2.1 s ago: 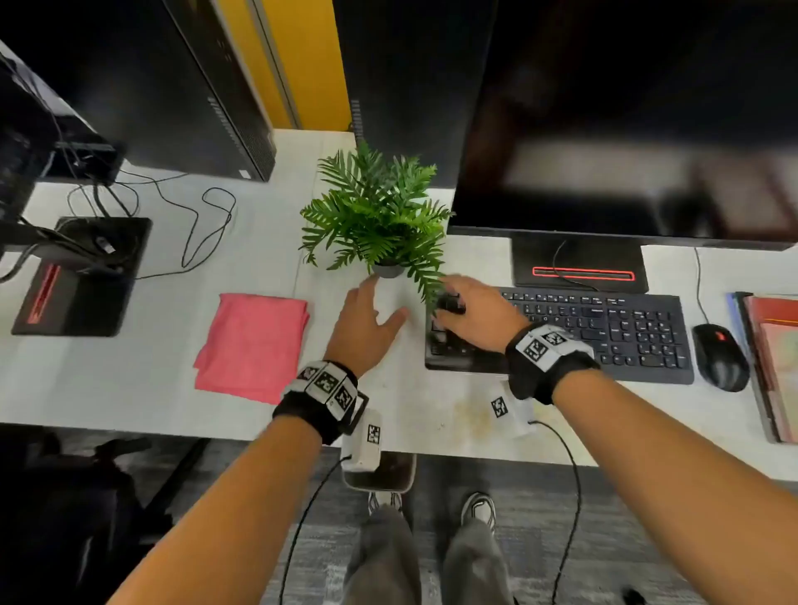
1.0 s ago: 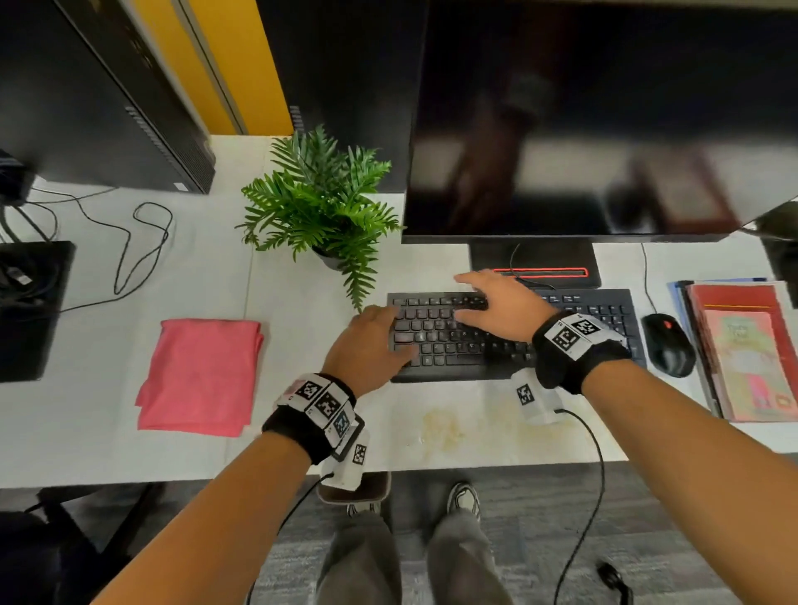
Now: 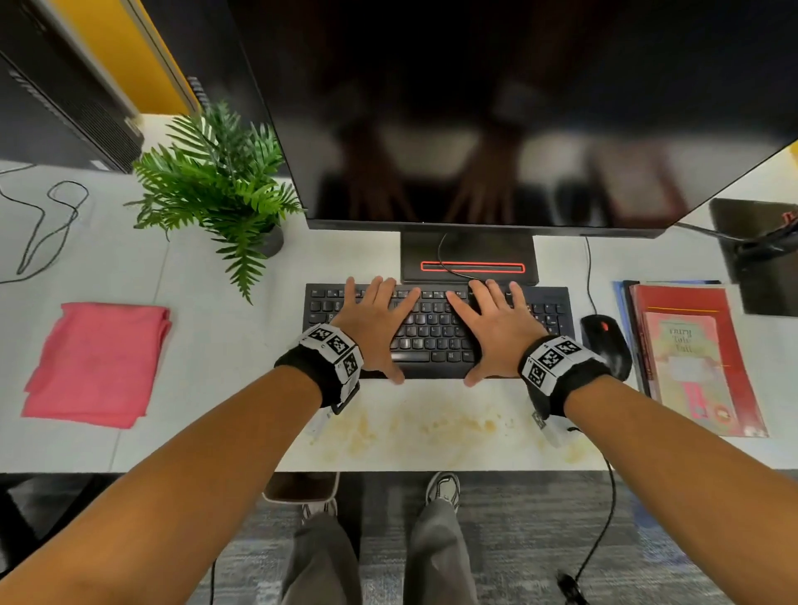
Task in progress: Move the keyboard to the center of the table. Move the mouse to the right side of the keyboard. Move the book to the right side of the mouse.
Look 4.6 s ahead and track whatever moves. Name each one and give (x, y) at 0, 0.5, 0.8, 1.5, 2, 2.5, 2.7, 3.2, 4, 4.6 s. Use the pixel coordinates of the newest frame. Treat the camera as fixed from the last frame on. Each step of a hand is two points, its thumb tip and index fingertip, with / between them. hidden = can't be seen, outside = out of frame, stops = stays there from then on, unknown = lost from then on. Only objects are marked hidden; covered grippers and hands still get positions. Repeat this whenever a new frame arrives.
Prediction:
black keyboard: (439, 331) (440, 328) (443, 311) stops
black wired mouse: (606, 344) (606, 344) (606, 344) (606, 344) (600, 338) (605, 302) (599, 277) (592, 272) (599, 279) (599, 279)
stack of books with red cover: (691, 358) (691, 358) (691, 358) (691, 358) (691, 358) (691, 358) (691, 358) (691, 358) (665, 361) (665, 356)
left hand: (404, 382)/(413, 288) (406, 381)/(405, 281) (412, 362)/(409, 266) (473, 333)/(467, 268) (593, 364)/(595, 322) (576, 351)/(578, 297) (570, 350)/(577, 293) (572, 349)/(580, 292) (686, 341)/(640, 324) (682, 356)/(650, 294)
right hand: (461, 383)/(452, 291) (462, 381)/(468, 284) (466, 362)/(471, 271) (496, 330)/(516, 259) (592, 359)/(616, 333) (597, 324)/(619, 302) (590, 298)/(613, 277) (581, 290)/(607, 266) (694, 322)/(733, 314) (696, 324)/(754, 318)

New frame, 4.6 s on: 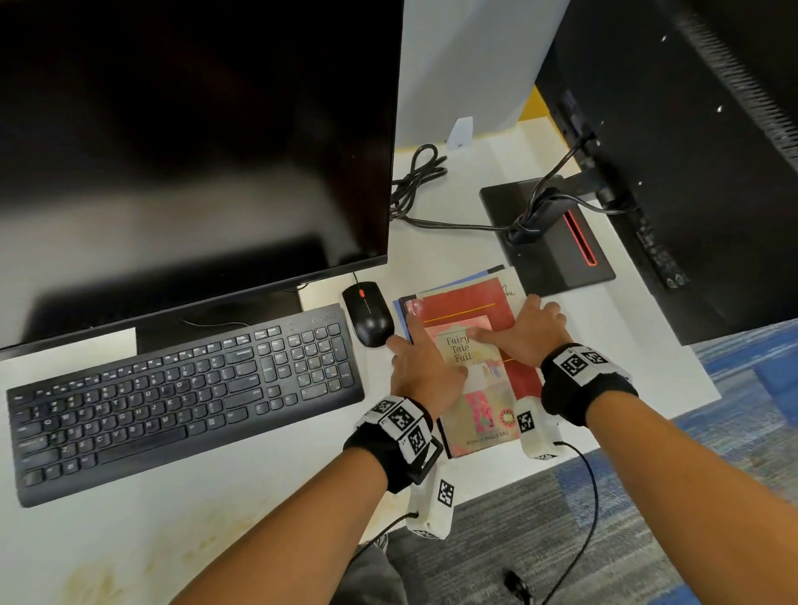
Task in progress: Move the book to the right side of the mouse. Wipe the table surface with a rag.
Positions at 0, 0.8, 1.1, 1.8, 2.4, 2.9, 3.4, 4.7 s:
stack of books with red cover: (474, 362) (471, 311) stops
pink rag: outside outside outside outside outside outside outside (250, 494)
left hand: (463, 370)/(423, 312) (460, 325)/(413, 273) (461, 326)/(419, 279) (388, 344)/(389, 327) (31, 473)/(46, 455) outside outside (170, 603)/(166, 527)
right hand: (470, 333)/(530, 305) (465, 290)/(524, 256) (463, 290)/(527, 256) (384, 320)/(393, 309) (16, 514)/(32, 483) outside outside (251, 514)/(255, 458)

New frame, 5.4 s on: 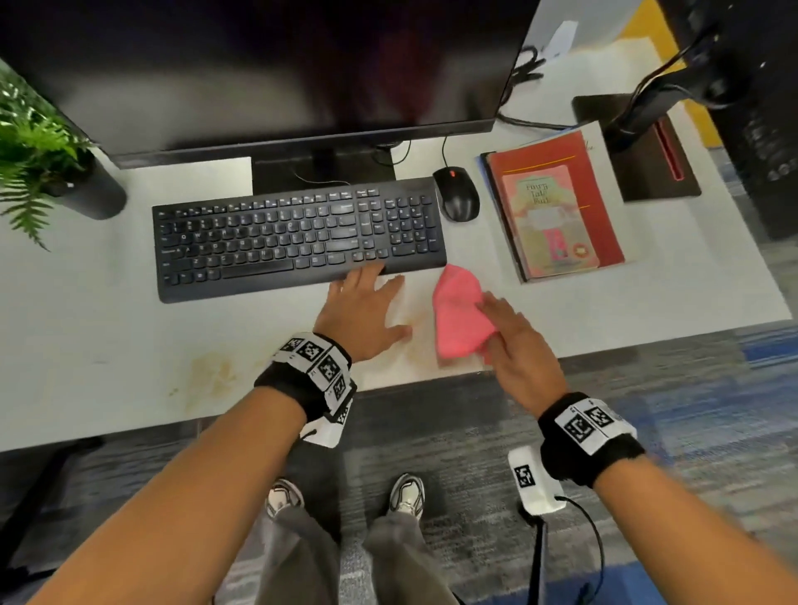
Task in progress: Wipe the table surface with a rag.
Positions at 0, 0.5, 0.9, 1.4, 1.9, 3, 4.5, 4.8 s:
pink rag: (461, 314) (458, 330) (489, 333) (490, 345) (469, 353) (444, 332) (381, 341) (415, 348)
left hand: (411, 325)/(398, 274) (383, 312)/(405, 281) (376, 313)/(402, 284) (364, 309)/(392, 282) (364, 312)/(379, 283) (359, 314)/(341, 250) (322, 298)/(304, 236) (317, 297)/(300, 236)
right hand: (491, 333)/(478, 300) (442, 342)/(437, 312) (460, 355)/(470, 306) (463, 366)/(455, 324) (430, 370)/(422, 327) (417, 337)/(413, 299) (339, 345)/(343, 306) (383, 358)/(378, 319)

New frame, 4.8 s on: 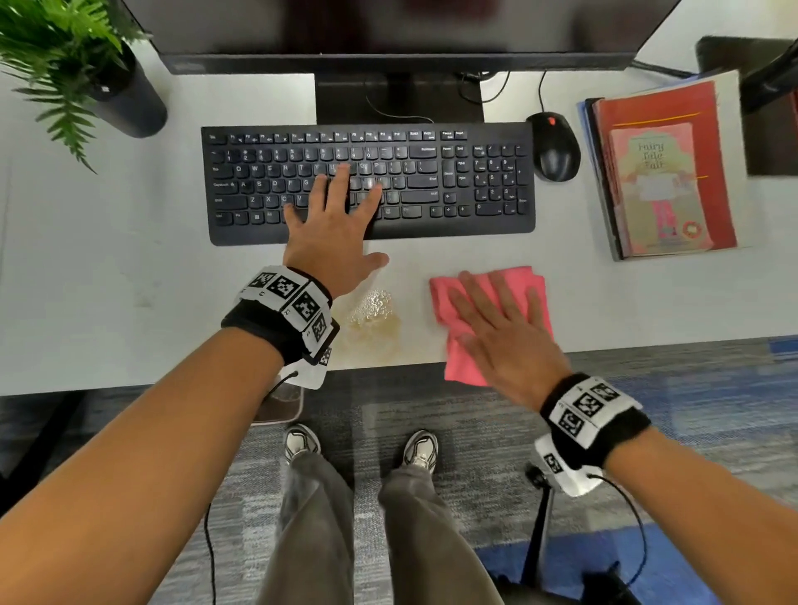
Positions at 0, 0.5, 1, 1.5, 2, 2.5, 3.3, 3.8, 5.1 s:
pink rag: (493, 322) (451, 327) (421, 318) (443, 302) (447, 325) (402, 341) (396, 317) (389, 330) (339, 322)
left hand: (388, 255)/(375, 182) (383, 256)/(367, 183) (347, 248)/(348, 191) (343, 252)/(344, 191) (332, 251)/(338, 192) (325, 252)/(333, 194) (307, 259)/(304, 196) (308, 260)/(301, 194) (281, 241)/(265, 166)
right hand: (462, 332)/(457, 287) (421, 342)/(417, 295) (382, 323)/(388, 276) (405, 297)/(416, 254) (419, 327)/(420, 283) (377, 361)/(369, 315) (371, 323)/(373, 286) (365, 342)/(360, 298) (305, 329)/(310, 284)

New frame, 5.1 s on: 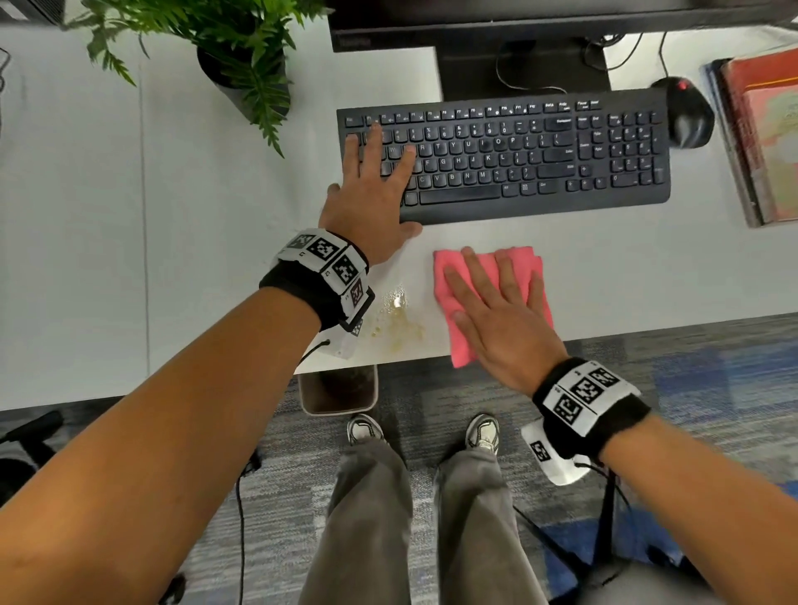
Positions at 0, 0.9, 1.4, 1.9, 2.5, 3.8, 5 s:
pink rag: (491, 302) (435, 328) (424, 311) (438, 307) (430, 308) (289, 260) (266, 195)
left hand: (418, 223)/(403, 146) (420, 223)/(405, 145) (414, 221)/(406, 146) (402, 219)/(400, 150) (395, 220)/(395, 154) (253, 256)/(255, 226) (219, 285)/(201, 184)
right hand: (458, 310)/(454, 265) (414, 362)/(395, 300) (393, 343)/(381, 277) (410, 322)/(401, 269) (415, 338)/(395, 276) (258, 274)/(265, 244) (275, 210)/(236, 193)

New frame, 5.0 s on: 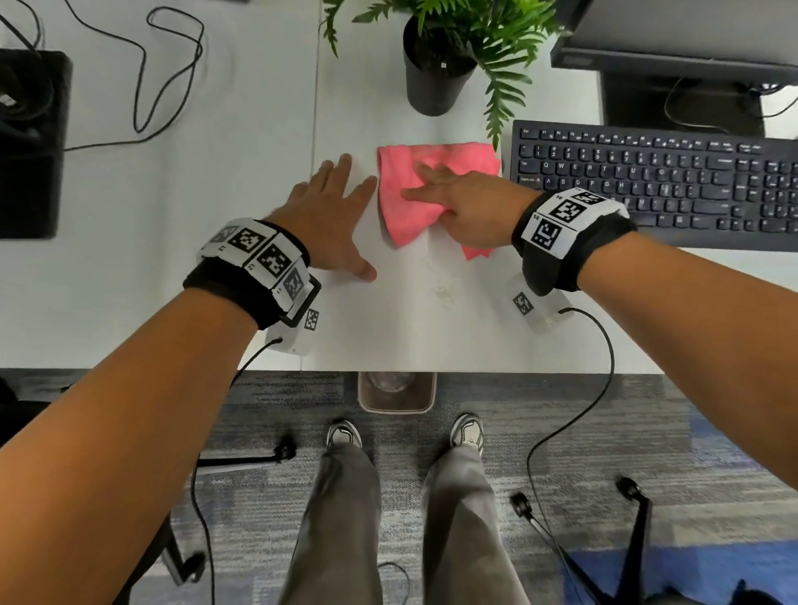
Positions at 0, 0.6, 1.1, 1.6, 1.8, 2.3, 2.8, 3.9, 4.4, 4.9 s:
pink rag: (436, 193) (442, 259) (441, 347) (452, 181) (438, 199) (439, 357) (469, 262) (473, 331) (439, 278) (458, 399)
left hand: (373, 274)/(367, 173) (368, 274)/(371, 179) (367, 275)/(371, 183) (368, 275)/(373, 189) (367, 274)/(371, 184) (368, 276)/(371, 185) (368, 274)/(368, 184) (366, 273)/(366, 187) stops
right hand: (445, 209)/(403, 187) (449, 283)/(412, 257) (456, 366)/(414, 349) (477, 170)/(436, 159) (446, 213)/(418, 189) (454, 388)/(418, 357) (499, 257)/(476, 273) (514, 332)/(473, 326) (436, 308)/(414, 267) (472, 401)/(437, 383)

